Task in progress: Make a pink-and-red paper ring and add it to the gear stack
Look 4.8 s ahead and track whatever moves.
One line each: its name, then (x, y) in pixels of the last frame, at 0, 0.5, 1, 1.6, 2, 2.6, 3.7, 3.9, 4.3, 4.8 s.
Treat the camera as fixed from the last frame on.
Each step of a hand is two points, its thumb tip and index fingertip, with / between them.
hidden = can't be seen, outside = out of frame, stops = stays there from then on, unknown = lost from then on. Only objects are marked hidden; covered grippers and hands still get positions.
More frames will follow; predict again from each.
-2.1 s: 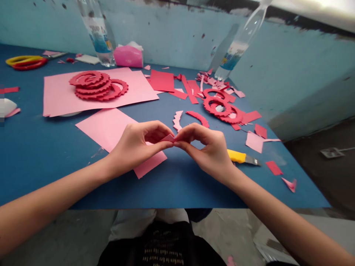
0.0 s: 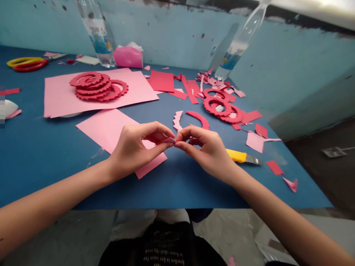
right hand: (175, 142)/(177, 145) (175, 141)/(177, 144) (176, 141)/(179, 146) (174, 141)/(178, 144) (174, 140)/(178, 144) (178, 135)/(181, 140) (176, 138)/(180, 143) (175, 140)/(179, 145) (175, 142)/(178, 146) (175, 144)/(175, 146)

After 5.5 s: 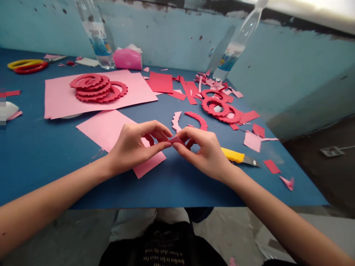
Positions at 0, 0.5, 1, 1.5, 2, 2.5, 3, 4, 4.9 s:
left hand: (172, 144)/(171, 139) (172, 145)/(171, 141) (170, 142)/(171, 138) (169, 139)/(171, 136) (169, 135)/(170, 138) (170, 139)/(170, 139) (169, 141)/(167, 143) (167, 138)/(171, 139) (167, 135)/(169, 137)
right hand: (175, 143)/(175, 147) (175, 145)/(176, 148) (176, 143)/(176, 146) (176, 140)/(176, 143) (177, 138)/(179, 140) (179, 139)/(179, 142) (177, 141)/(177, 144) (176, 136)/(179, 142) (179, 134)/(180, 140)

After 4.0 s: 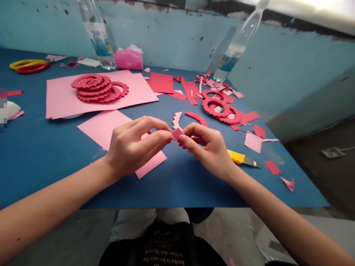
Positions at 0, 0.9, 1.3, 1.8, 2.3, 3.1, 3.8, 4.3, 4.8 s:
small folded pink paper piece: (177, 134) (177, 133) (177, 133) (176, 132) (174, 136) (174, 132) (174, 134) (172, 137) (171, 141)
right hand: (177, 136)/(180, 143) (180, 134)/(181, 140) (180, 134)/(182, 140) (179, 135)/(181, 141) (176, 138)/(178, 139) (184, 137)/(181, 135) (180, 138)/(181, 142) (178, 140)/(181, 138) (176, 144)/(177, 146)

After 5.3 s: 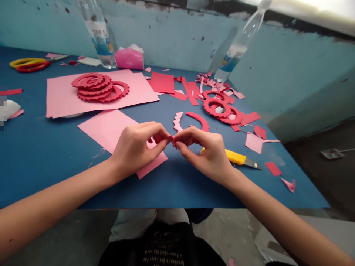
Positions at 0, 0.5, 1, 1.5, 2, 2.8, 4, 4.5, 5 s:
left hand: (167, 139)/(167, 141) (169, 146)/(169, 148) (170, 147)/(169, 150) (169, 140)/(168, 143) (174, 146)/(178, 142) (172, 141)/(175, 141) (174, 142)/(175, 138) (172, 140)/(177, 140) (175, 143)/(174, 141)
right hand: (179, 143)/(174, 143) (178, 145)/(178, 148) (179, 145)/(177, 149) (176, 146)/(174, 143) (175, 143)/(181, 141) (176, 141)/(180, 143) (181, 134)/(185, 140) (179, 134)/(181, 141) (173, 144)/(177, 149)

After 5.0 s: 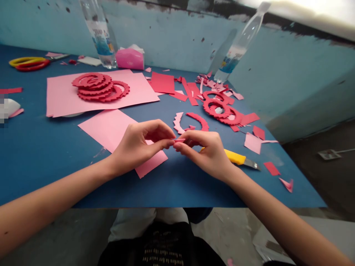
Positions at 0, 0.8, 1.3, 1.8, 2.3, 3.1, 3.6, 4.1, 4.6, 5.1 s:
small folded pink paper piece: (179, 140) (197, 118) (202, 118) (201, 120) (198, 117) (202, 110) (205, 118) (206, 118) (198, 121) (194, 128)
open pink-and-red paper ring: (191, 123) (191, 123) (191, 123) (191, 123) (193, 127) (181, 116) (181, 115) (181, 117) (179, 121) (185, 124)
left hand: (175, 142)/(174, 140) (163, 129)/(164, 126) (162, 139)/(161, 132) (169, 131)/(167, 125) (180, 121)/(176, 115) (166, 115)/(171, 106) (164, 116)/(170, 113) (167, 120)/(173, 116) (164, 117)/(176, 114) (171, 116)/(183, 120)
right hand: (173, 144)/(177, 149) (200, 117)/(197, 128) (202, 116)/(204, 123) (202, 119)/(203, 124) (198, 116)/(199, 120) (205, 106)/(208, 110) (210, 109)/(208, 111) (216, 107)/(219, 100) (198, 121)/(200, 118) (200, 128)/(199, 130)

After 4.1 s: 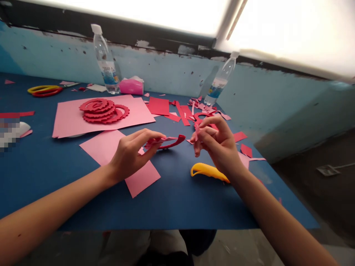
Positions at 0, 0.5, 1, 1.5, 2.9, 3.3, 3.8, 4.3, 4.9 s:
small folded pink paper piece: (191, 142) (184, 144) (181, 151) (178, 152) (172, 159) stops
open pink-and-red paper ring: (166, 143) (166, 147) (167, 152) (165, 153) (165, 142) stops
left hand: (159, 142)/(164, 139) (157, 140)/(167, 137) (161, 140)/(172, 143) (162, 141)/(170, 146) (167, 145)/(171, 140) (167, 145)/(171, 141) (169, 149)/(172, 145) stops
right hand: (198, 133)/(200, 127) (185, 144)/(186, 141) (186, 150)/(184, 153) (183, 151)/(181, 153) (176, 158)/(175, 160) stops

